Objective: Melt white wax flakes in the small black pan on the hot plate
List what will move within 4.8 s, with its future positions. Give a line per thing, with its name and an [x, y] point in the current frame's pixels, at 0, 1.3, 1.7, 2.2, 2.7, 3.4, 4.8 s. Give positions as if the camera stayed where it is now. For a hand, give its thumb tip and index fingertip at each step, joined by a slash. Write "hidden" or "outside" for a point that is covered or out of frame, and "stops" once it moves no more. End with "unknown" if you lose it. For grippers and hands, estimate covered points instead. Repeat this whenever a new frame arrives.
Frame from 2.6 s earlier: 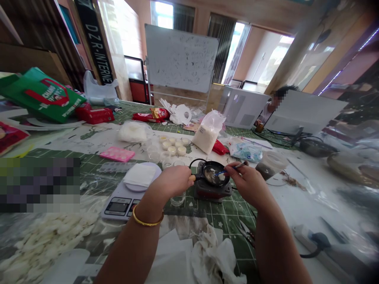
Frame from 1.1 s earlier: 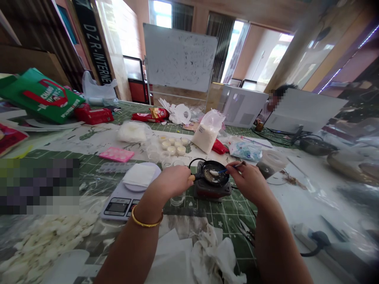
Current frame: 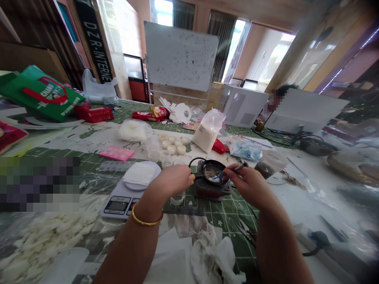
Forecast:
thin blue metal spoon: [229, 172] [226, 172] [225, 170] [231, 174] [224, 166] [232, 168] [230, 169]
right hand: [229, 170]/[226, 178] [223, 169]/[220, 173] [226, 169]/[223, 172] [225, 172]/[223, 176] [227, 167]/[223, 170] [230, 167]/[227, 172] [229, 167]/[225, 174]

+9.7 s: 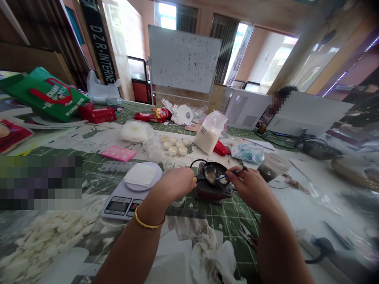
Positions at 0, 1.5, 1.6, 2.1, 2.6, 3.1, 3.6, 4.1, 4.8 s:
thin blue metal spoon: [231, 174] [253, 166] [244, 167] [233, 169] [230, 168] [231, 169] [233, 170] [233, 170] [231, 173]
right hand: [225, 172]/[222, 175] [249, 161]/[248, 169] [246, 162]/[243, 170] [234, 166]/[232, 171] [230, 166]/[227, 171] [229, 168]/[226, 171] [230, 169]/[227, 175] [233, 169]/[231, 174] [232, 171]/[229, 175]

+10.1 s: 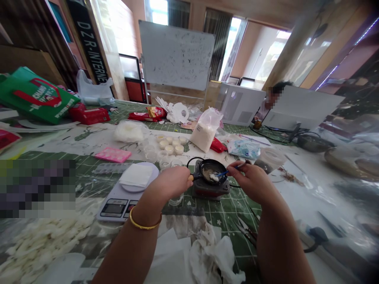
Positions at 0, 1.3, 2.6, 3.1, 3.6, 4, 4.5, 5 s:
right hand: [231, 167]/[228, 173] [225, 167]/[222, 170] [228, 167]/[223, 166] [226, 167]/[221, 167] [227, 169]/[223, 172] [231, 167]/[227, 171] [226, 170]/[224, 176] [228, 168]/[224, 175]

